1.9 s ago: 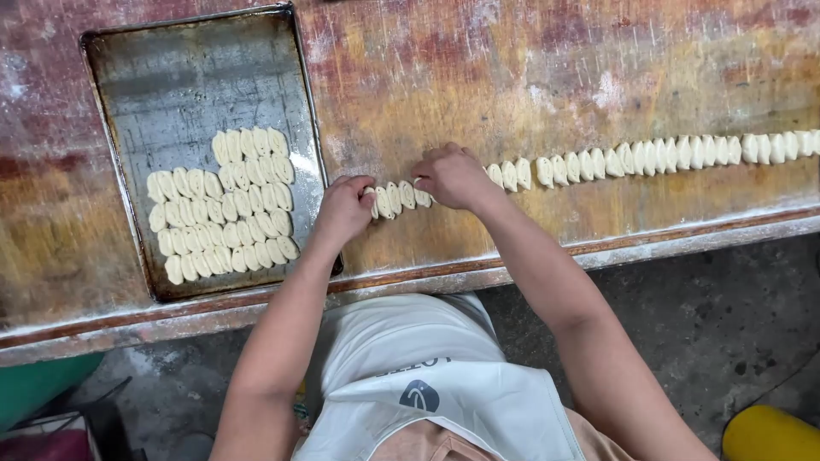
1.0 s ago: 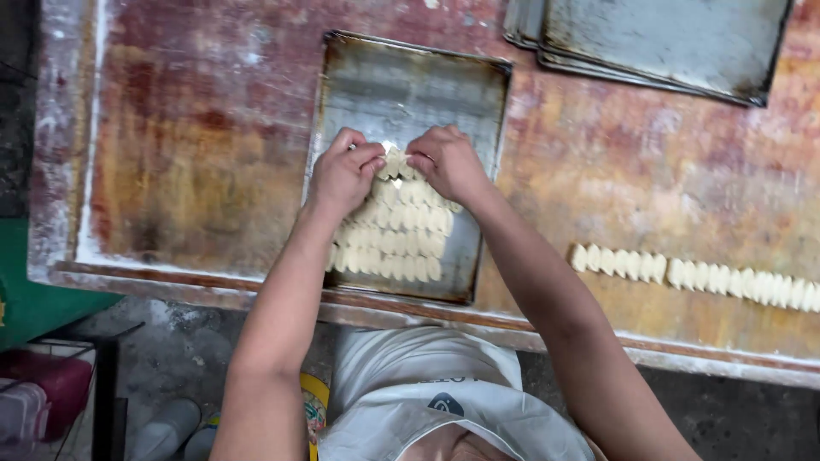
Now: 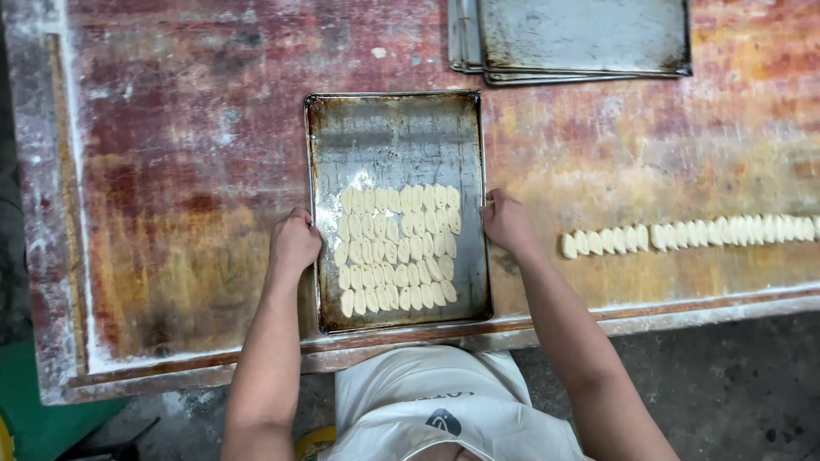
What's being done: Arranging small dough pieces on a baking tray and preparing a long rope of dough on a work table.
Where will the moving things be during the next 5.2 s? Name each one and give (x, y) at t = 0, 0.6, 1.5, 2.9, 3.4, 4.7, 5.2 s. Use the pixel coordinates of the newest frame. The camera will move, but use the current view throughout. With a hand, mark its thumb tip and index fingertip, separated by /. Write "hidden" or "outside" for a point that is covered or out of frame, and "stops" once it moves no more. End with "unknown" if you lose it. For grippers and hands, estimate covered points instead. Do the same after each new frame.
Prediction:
dark-rimmed baking tray: (398, 210) (455, 205) (455, 205) (455, 205) (461, 205) (510, 202) (510, 202)
bunch of dough slices: (593, 242) (593, 242) (583, 241) (476, 178) (507, 171) stops
bunch of dough slices: hidden hidden (639, 240) (639, 240) (639, 240) (599, 239) (583, 223)
left hand: (314, 230)/(311, 228) (489, 214)/(484, 212) (565, 243)/(557, 229) (462, 177)/(467, 175) (374, 211)/(370, 216) (644, 238)/(638, 226) (611, 223)/(611, 214)
right hand: (483, 209)/(488, 199) (605, 200)/(603, 186) (607, 233)/(598, 226) (490, 167)/(486, 166) (541, 198)/(542, 189) (651, 237)/(645, 229) (636, 219)/(632, 212)

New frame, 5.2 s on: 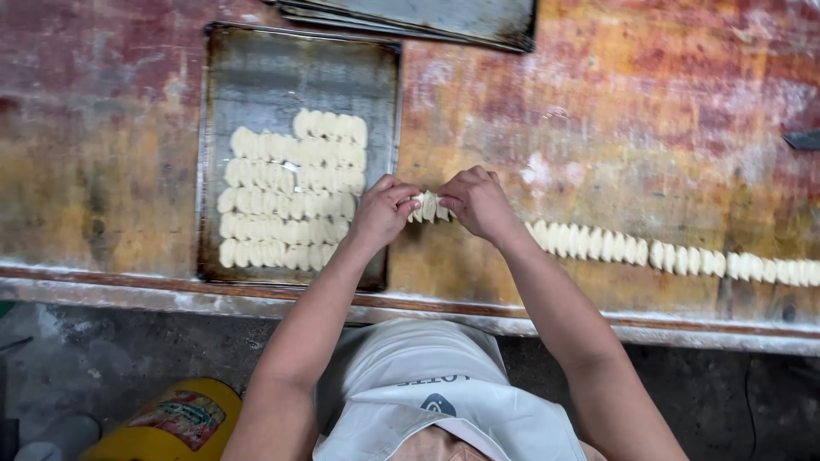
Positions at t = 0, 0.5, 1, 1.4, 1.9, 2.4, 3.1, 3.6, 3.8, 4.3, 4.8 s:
dark-rimmed baking tray: (299, 159) (299, 159) (299, 159) (296, 155) (391, 174) (394, 167) stops
bunch of dough slices: (429, 206) (297, 125) (309, 138) (326, 127) stops
bunch of dough slices: (545, 237) (545, 237) (545, 237) (545, 237) (545, 237) (518, 233) (519, 235) (403, 134) (370, 105) (367, 111) (350, 104)
left hand: (418, 203)/(419, 194) (248, 111)/(248, 104) (250, 120)/(262, 118) (215, 153)/(215, 156) (299, 157)/(296, 161) (497, 229)/(498, 218) (509, 231)/(510, 224) (389, 133)/(389, 127) (352, 106)/(353, 100) (352, 111)/(358, 104) (448, 178)/(445, 168)
right hand: (440, 203)/(442, 196) (274, 107)/(274, 100) (286, 111)/(290, 116) (389, 152)/(400, 133) (478, 161)/(485, 145) (531, 217)/(530, 215) (527, 230)/(529, 226) (411, 127)/(414, 124) (380, 95)/(381, 90) (381, 108)/(380, 103) (465, 164)/(463, 147)

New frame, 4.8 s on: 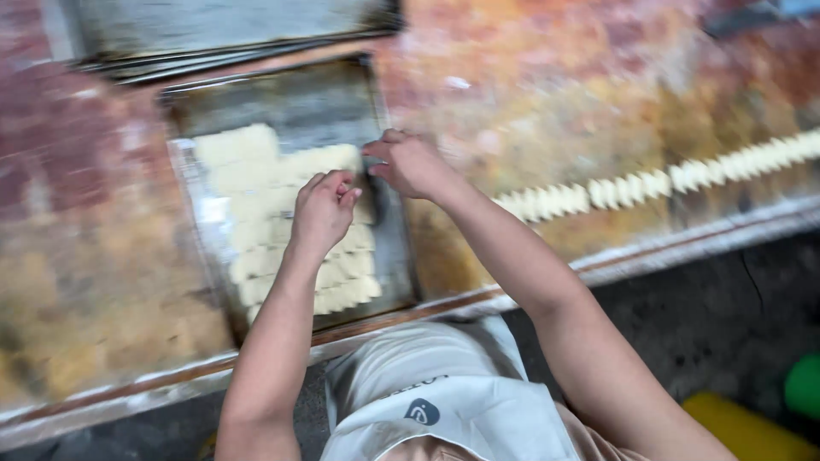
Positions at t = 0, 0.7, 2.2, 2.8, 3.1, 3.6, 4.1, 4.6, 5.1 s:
dark-rimmed baking tray: (292, 199) (292, 199) (292, 199) (371, 195) (404, 180) stops
bunch of dough slices: (528, 205) (509, 210) (313, 134) (409, 114) stops
bunch of dough slices: hidden (589, 197) (589, 197) (589, 197) (589, 197) (582, 197) (582, 201) (468, 139) (346, 93)
left hand: (357, 192)/(351, 181) (485, 209)/(482, 197) (296, 139)/(295, 129) (273, 207)/(273, 207) (351, 179)/(343, 174) (551, 199)/(547, 188) (568, 200)/(565, 192) (455, 148)/(452, 142) (333, 98)/(337, 93)
right hand: (370, 170)/(364, 152) (521, 203)/(515, 194) (333, 127)/(324, 121) (464, 162)/(467, 150) (513, 151)/(511, 133) (589, 183)/(581, 176) (584, 196)/(580, 191) (479, 136)/(478, 130) (356, 85)/(355, 81)

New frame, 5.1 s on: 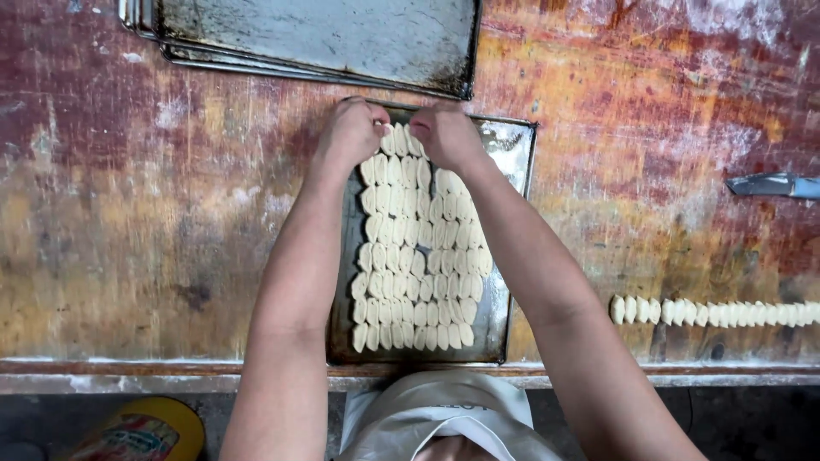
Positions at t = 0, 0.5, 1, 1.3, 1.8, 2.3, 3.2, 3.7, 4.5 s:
shiny baking tray with burnt corners: (318, 36) (318, 36) (318, 36) (318, 36) (318, 36) (318, 36) (318, 36) (318, 36) outside
bunch of dough slices: (643, 310) (643, 310) (643, 310) (630, 304) (634, 306) (637, 310) (465, 153) (472, 156) (472, 156)
left hand: (384, 138)/(389, 133) (407, 182)/(400, 165) (576, 290)/(573, 274) (603, 301)/(601, 285) (613, 305)/(612, 289) (615, 300)/(618, 293) (443, 150)/(445, 148) (383, 127)/(380, 127) (304, 76)/(289, 72)
right hand: (410, 133)/(410, 128) (455, 179)/(452, 159) (623, 267)/(620, 250) (645, 290)/(638, 277) (640, 302)/(639, 298) (642, 305)/(641, 298) (473, 149)/(470, 147) (484, 202)/(482, 180) (480, 221)/(477, 203)

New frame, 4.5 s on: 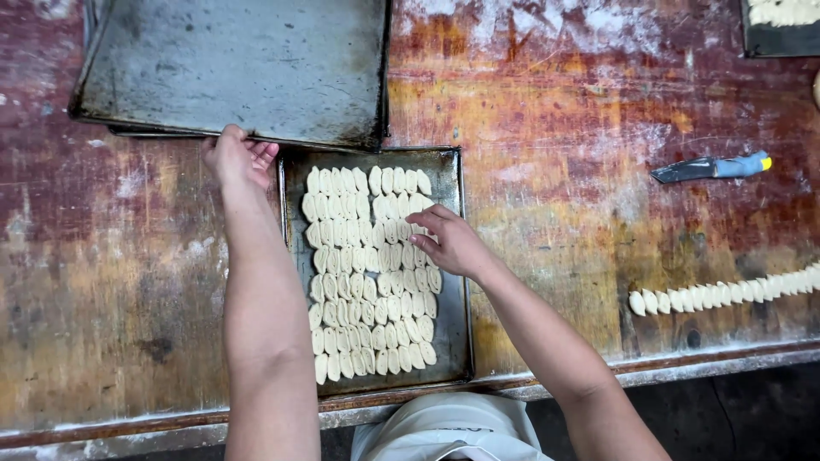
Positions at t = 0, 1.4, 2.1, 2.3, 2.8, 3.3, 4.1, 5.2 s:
shiny baking tray with burnt corners: (237, 61) (390, 273) (374, 270) (374, 274) (388, 300) (410, 312) (555, 138) (645, 188)
left hand: (242, 136)/(231, 135) (175, 290)/(212, 268) (288, 286)/(284, 284) (283, 283)/(283, 288) (299, 323)/(306, 324) (315, 328)/(317, 328) (405, 252)/(395, 228) (289, 126)/(290, 132)
right hand: (413, 237)/(409, 221) (550, 279)/(535, 246) (457, 275)/(469, 255) (455, 267)/(464, 262) (463, 263)/(474, 266) (478, 272)/(478, 279) (529, 195)/(538, 201) (448, 309)/(445, 302)

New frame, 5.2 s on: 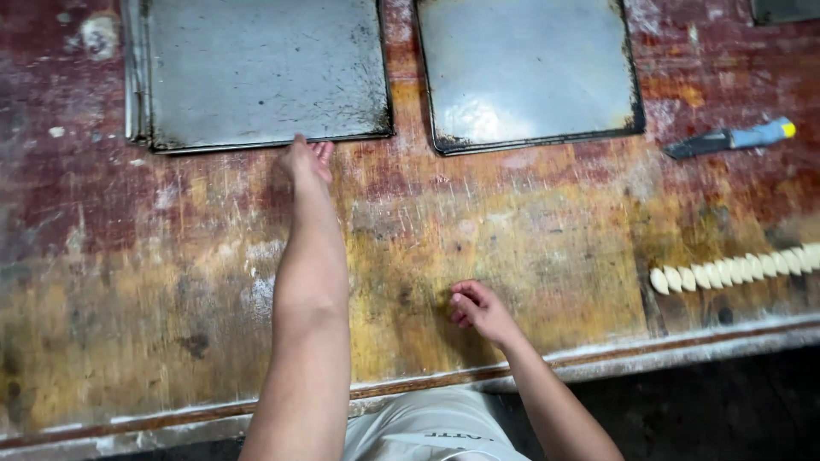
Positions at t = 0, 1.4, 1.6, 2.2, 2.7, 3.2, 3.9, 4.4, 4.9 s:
grey oiled baking tray: (266, 69) (526, 307) (539, 287) (554, 273) stops
bunch of dough slices: (684, 278) (684, 278) (684, 278) (684, 278) (684, 286) (681, 292) (529, 371) stops
bunch of dough slices: (743, 269) (743, 269) (743, 269) (743, 269) (743, 269) (743, 269) (743, 269) (743, 269) (711, 275)
left hand: (295, 136)/(296, 141) (441, 317)/(438, 303) (462, 313)/(457, 298) (624, 294)/(617, 280) (641, 290)/(632, 273) (660, 291)/(657, 283) (508, 361)/(506, 351) (497, 355)/(490, 337) (685, 282)/(675, 267)
right hand: (456, 296)/(453, 291) (584, 317)/(596, 298) (601, 299)/(615, 280) (710, 250)/(710, 233) (700, 276)/(684, 266) (678, 284)/(677, 280) (533, 358)/(532, 351) (554, 353)/(545, 339) (746, 259)/(734, 247)

